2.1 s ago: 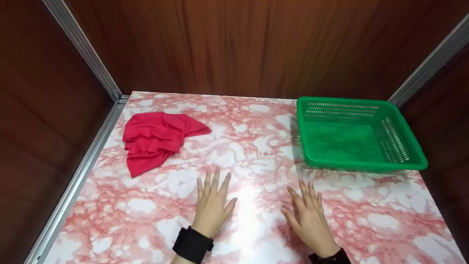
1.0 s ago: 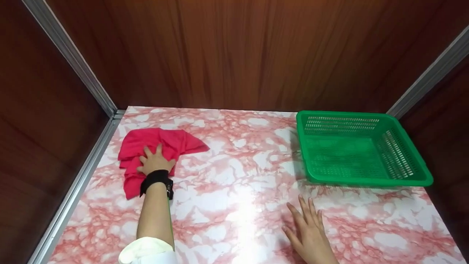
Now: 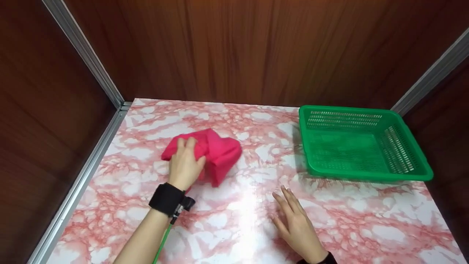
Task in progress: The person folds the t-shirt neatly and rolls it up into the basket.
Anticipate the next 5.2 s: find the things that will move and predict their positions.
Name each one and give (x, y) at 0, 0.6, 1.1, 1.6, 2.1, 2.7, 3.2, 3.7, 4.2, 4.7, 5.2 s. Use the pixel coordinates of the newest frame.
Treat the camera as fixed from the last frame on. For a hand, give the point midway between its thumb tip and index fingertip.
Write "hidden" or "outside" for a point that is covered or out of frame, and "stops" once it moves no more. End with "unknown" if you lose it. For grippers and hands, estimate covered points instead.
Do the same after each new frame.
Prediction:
red t-shirt: (208, 153) (255, 195) (250, 191) (251, 192) (256, 191) (259, 189) (259, 185) (240, 175) (235, 187) (228, 188) (227, 190)
left hand: (204, 147) (240, 176) (216, 191) (220, 196) (231, 202) (241, 196) (225, 179) unknown
right hand: (276, 202) (288, 202) (246, 209) (266, 187) (285, 156) (274, 146) (274, 141) (290, 137) (305, 140) (311, 141) (281, 152)

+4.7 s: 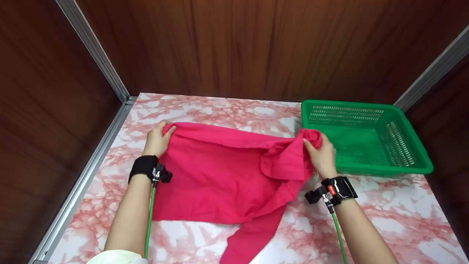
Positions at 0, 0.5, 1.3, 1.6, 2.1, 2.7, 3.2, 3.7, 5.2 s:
red t-shirt: (231, 178) (229, 181) (229, 181) (229, 182) (232, 176) (230, 174) (230, 174) (233, 174) (234, 164)
left hand: (178, 125) (196, 143) (205, 142) (199, 142) (202, 126) (219, 128) (224, 154) unknown
right hand: (312, 134) (283, 144) (277, 154) (280, 151) (292, 122) (282, 119) (273, 184) (299, 188) (272, 162)

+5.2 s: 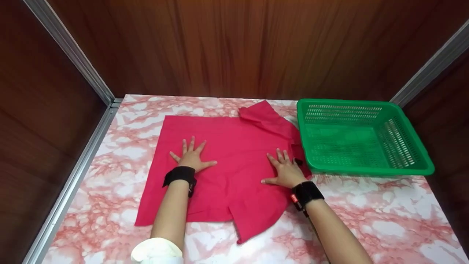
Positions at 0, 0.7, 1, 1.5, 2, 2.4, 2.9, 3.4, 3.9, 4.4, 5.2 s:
red t-shirt: (229, 169) (228, 169) (229, 170) (231, 167) (230, 161) stops
left hand: (214, 150) (213, 184) (206, 190) (208, 187) (208, 180) (207, 177) (186, 194) (159, 202) (154, 200) stops
right hand: (268, 166) (270, 199) (296, 208) (279, 199) unknown

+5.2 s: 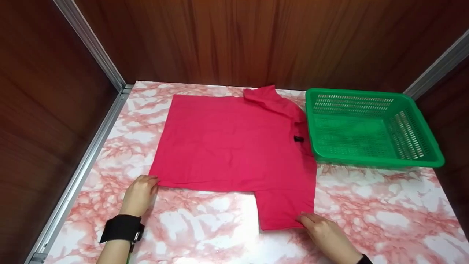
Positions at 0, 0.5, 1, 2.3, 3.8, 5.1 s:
red t-shirt: (237, 146) (237, 155) (236, 155) (234, 145) (236, 151) (238, 168)
left hand: (162, 180) (158, 187) (155, 179) (195, 144) (216, 162) (217, 179)
right hand: (305, 221) (310, 225) (314, 204) (283, 134) unknown

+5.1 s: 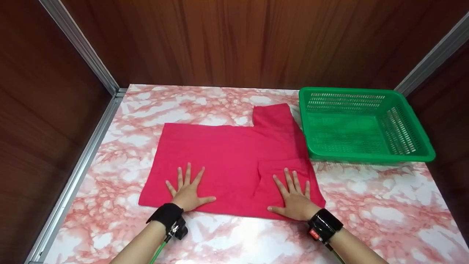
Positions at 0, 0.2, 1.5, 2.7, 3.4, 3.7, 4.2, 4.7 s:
red t-shirt: (234, 169) (235, 172) (232, 174) (232, 175) (237, 174) (234, 176) (232, 184) (231, 184)
left hand: (214, 180) (214, 183) (187, 131) (183, 128) (173, 131) (166, 140) (187, 156) (214, 163)

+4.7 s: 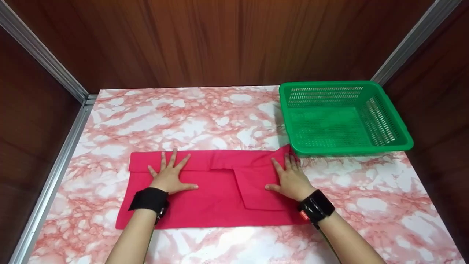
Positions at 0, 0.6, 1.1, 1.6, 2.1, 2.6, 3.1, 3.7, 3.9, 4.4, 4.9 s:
red t-shirt: (216, 188) (213, 188) (212, 188) (212, 187) (212, 181) (210, 176) (207, 169) (206, 166) stops
right hand: (271, 170) (273, 166) (269, 169) (255, 187) (254, 179) (253, 169) (249, 159) (247, 152) (247, 153) (234, 166) unknown

